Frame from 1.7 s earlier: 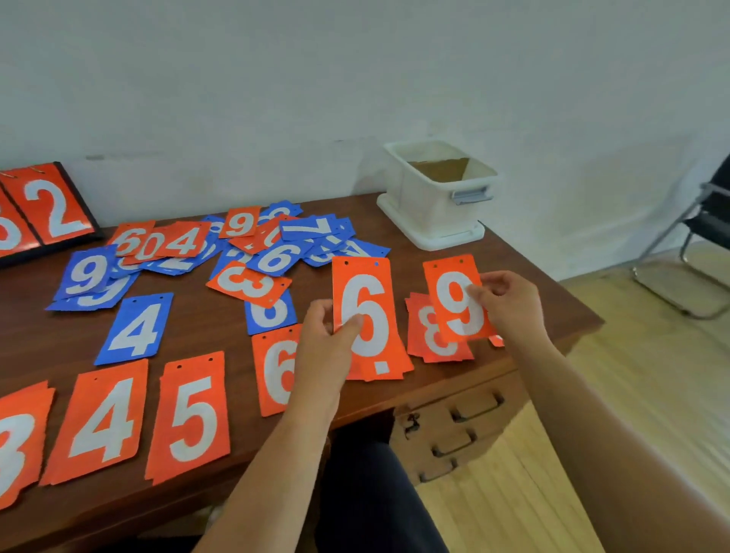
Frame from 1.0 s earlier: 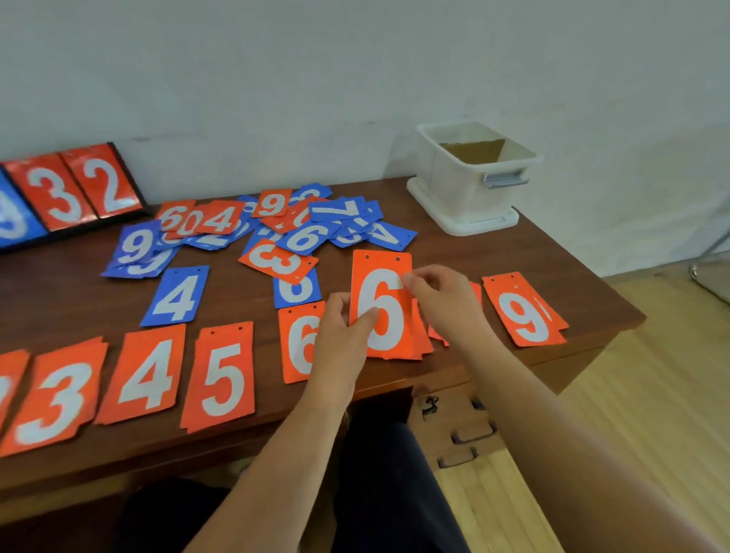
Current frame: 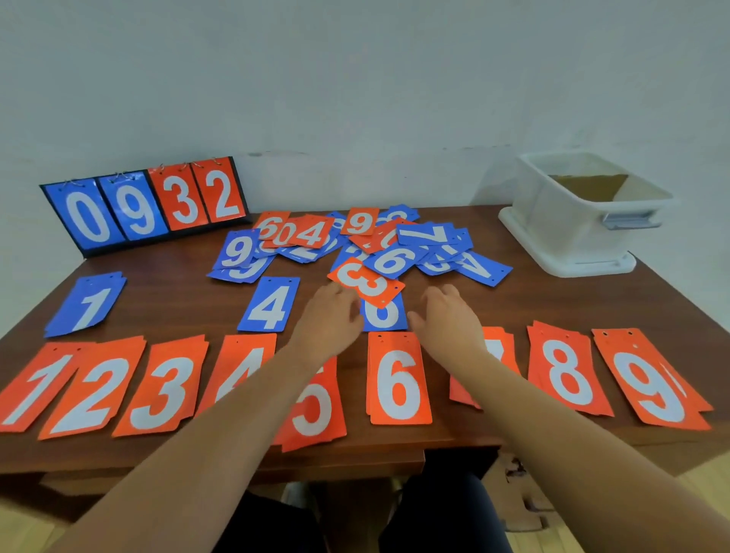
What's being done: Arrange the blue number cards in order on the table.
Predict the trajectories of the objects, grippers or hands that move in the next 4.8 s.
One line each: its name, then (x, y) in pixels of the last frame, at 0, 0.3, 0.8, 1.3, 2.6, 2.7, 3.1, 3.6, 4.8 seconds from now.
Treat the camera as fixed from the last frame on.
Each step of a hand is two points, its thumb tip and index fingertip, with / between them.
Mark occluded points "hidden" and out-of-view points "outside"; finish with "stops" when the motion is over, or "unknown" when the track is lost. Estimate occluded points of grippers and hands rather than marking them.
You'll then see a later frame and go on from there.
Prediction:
orange 3 card: (365, 280) (373, 286) (343, 256) (316, 264) (312, 333) (299, 328) (290, 325) (267, 322) (161, 389)
blue 6 card: (392, 261) (392, 261) (391, 249) (377, 258) (440, 304) (419, 296) (377, 296) stops
left hand: (360, 311)/(358, 304) (362, 278)/(336, 254) (326, 236)/(319, 237) (297, 276)/(288, 267) (306, 335)/(305, 332) (293, 330)/(294, 323) (285, 326)/(281, 322) (264, 330)/(262, 323) (172, 305)/(176, 304)
right hand: (413, 309)/(424, 301) (409, 275)/(413, 266) (403, 239)/(399, 236) (400, 267)/(389, 258) (460, 314)/(455, 324) (439, 305)/(441, 317) (388, 296)/(399, 295) (275, 288)/(271, 303) (224, 285)/(240, 280)

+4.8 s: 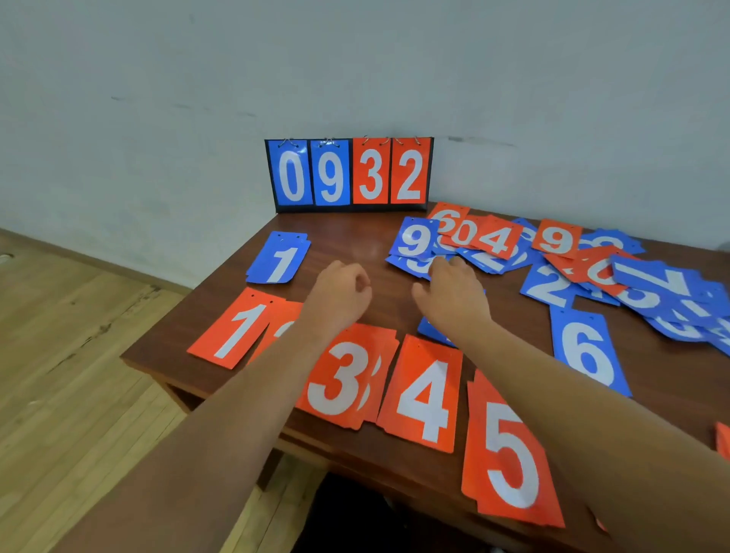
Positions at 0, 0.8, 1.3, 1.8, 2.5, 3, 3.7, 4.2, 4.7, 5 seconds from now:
blue 9 card: (415, 238) (397, 213) (388, 248) (475, 315) (592, 335) outside outside outside outside outside
blue 9 card: (415, 265) (428, 239) (480, 226) (532, 344) outside outside outside outside hidden hidden
blue 9 card: hidden hidden hidden hidden (721, 398) outside outside outside outside outside
left hand: (364, 287)/(366, 286) (382, 228)/(378, 229) (378, 273)/(381, 259) (493, 352)/(485, 329) (607, 384)/(593, 355) outside outside outside outside outside
right hand: (420, 281)/(434, 279) (445, 244)/(446, 246) (523, 244)/(516, 237) (569, 404)/(554, 375) outside outside outside outside outside outside

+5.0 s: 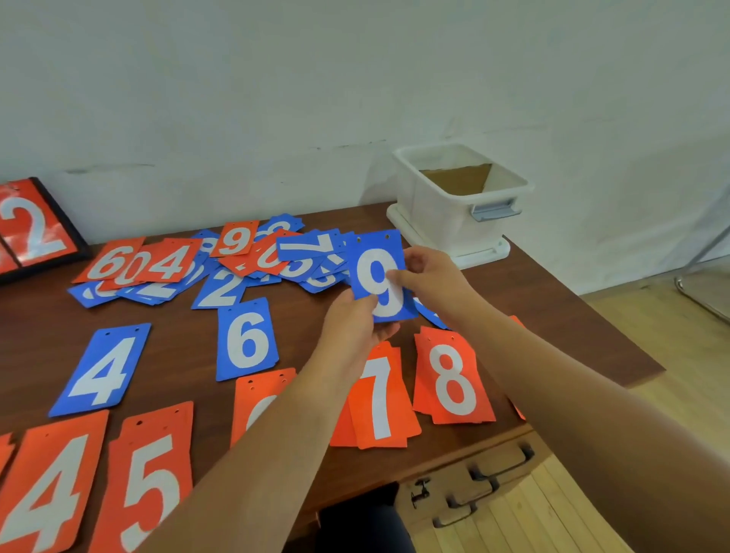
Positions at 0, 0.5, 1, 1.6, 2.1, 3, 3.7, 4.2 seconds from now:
blue 9 card: (380, 277) (425, 294) (414, 294) stops
blue 4 card: (373, 274) (373, 274) (373, 274) (356, 267) (330, 241) (207, 261) (156, 294) (142, 399)
blue 5 card: hidden hidden hidden hidden hidden (291, 250) (215, 264) (208, 390)
left hand: (381, 296)/(382, 284) (410, 305)/(405, 293) (353, 273)/(351, 258) (333, 279)/(316, 256) (301, 224)/(310, 235) (183, 267)/(185, 266) (155, 332)/(152, 315) (159, 443)/(157, 413)
right hand: (388, 268)/(389, 266) (431, 285)/(438, 276) (392, 273)/(400, 263) (372, 250)/(365, 234) (350, 232)/(349, 219) (299, 254)/(302, 255) (248, 277)/(250, 280) (248, 427)/(257, 420)

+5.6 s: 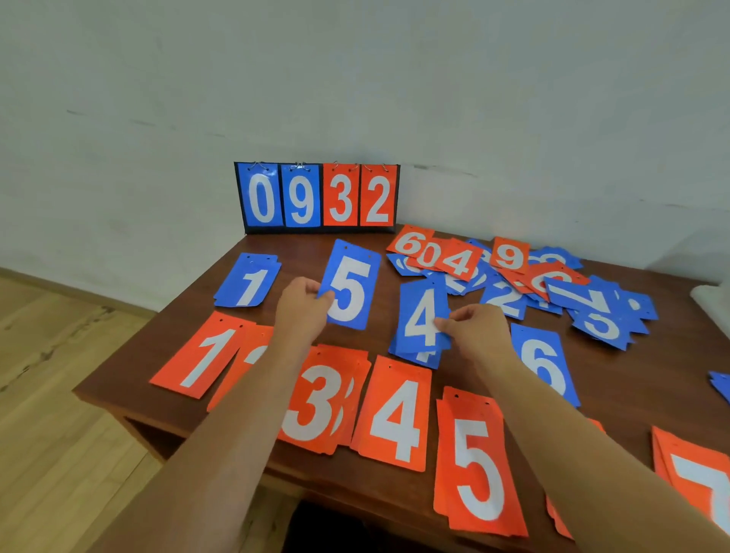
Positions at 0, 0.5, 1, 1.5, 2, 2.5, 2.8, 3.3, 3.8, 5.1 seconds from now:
blue 4 card: (423, 316) (419, 332) (443, 327) (459, 335) (446, 329) (449, 338) (448, 328) (399, 318) (382, 316) (382, 316)
blue 5 card: (348, 285) (367, 306) (386, 321) (399, 326) (382, 325) (427, 289) (495, 318) (446, 337) (446, 347) (446, 347)
blue 7 card: (579, 296) (579, 296) (579, 296) (579, 296) (579, 296) (579, 296) (579, 296) (579, 296) (579, 296) (604, 295)
left hand: (331, 288)/(320, 288) (354, 310)/(345, 297) (389, 327)/(388, 312) (417, 314)/(398, 289) (401, 327)/(355, 300) (415, 262)/(410, 259) (469, 320)/(422, 296) (414, 325)/(390, 295) (447, 291)/(441, 272) (490, 294)/(488, 289)
right hand: (434, 315)/(446, 324) (436, 337)/(452, 338) (424, 343)/(429, 320) (468, 318)/(478, 304) (440, 334)/(456, 320) (466, 282)/(457, 298) (514, 304)/(515, 310) (456, 324)/(476, 329) (488, 303)/(504, 285) (579, 288)/(574, 296)

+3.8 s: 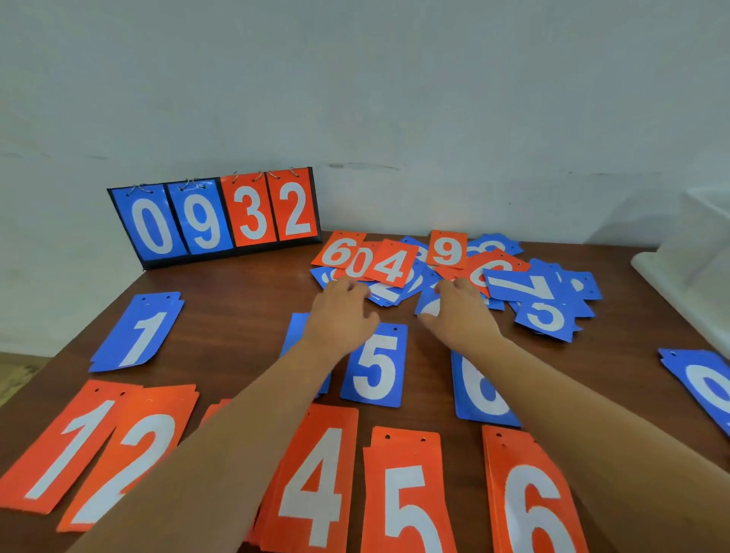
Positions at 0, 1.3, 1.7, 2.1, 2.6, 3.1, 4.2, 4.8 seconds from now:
blue 2 card: (431, 301) (436, 297) (398, 308) (356, 333) (274, 381) (188, 332) (208, 327) (208, 327)
blue 7 card: (520, 286) (550, 279) (414, 271) (349, 347) (347, 364) (322, 357) (429, 351) (560, 383)
left hand: (373, 307)/(366, 284) (420, 302)/(417, 298) (377, 307)/(379, 283) (355, 385)/(333, 346) (261, 405)/(254, 399) (160, 354)/(172, 347) (416, 351)/(406, 333) (502, 392)/(494, 355)
right hand: (421, 312)/(438, 288) (515, 279)/(513, 288) (447, 302)/(436, 283) (400, 403)/(390, 380) (361, 375)/(370, 396) (337, 359)/(347, 378) (453, 349)/(456, 355) (582, 377)/(605, 388)

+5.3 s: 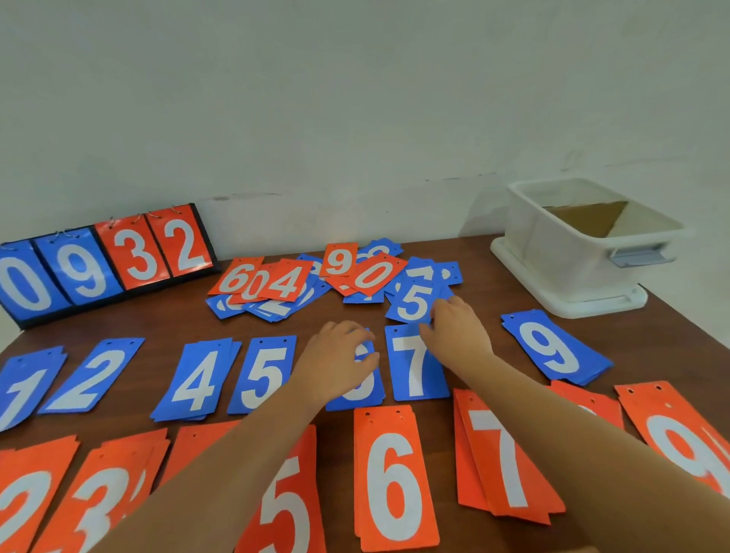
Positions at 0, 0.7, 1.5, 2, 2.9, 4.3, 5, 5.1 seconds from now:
blue 5 card: (413, 301) (415, 289) (292, 300) (289, 310) (270, 401) (262, 376) stops
orange 0 card: (373, 274) (373, 274) (370, 278) (299, 278) (96, 453) (51, 481) outside outside
left hand: (378, 350)/(375, 332) (394, 309)/(391, 315) (283, 306)/(282, 306) (269, 314)/(280, 304) (75, 464)/(91, 448) (23, 485)/(12, 454) outside outside
right hand: (425, 320)/(432, 317) (422, 275)/(416, 273) (359, 296)/(369, 284) (325, 295)/(319, 285) (291, 395)/(291, 416) (83, 434)/(86, 450) outside outside

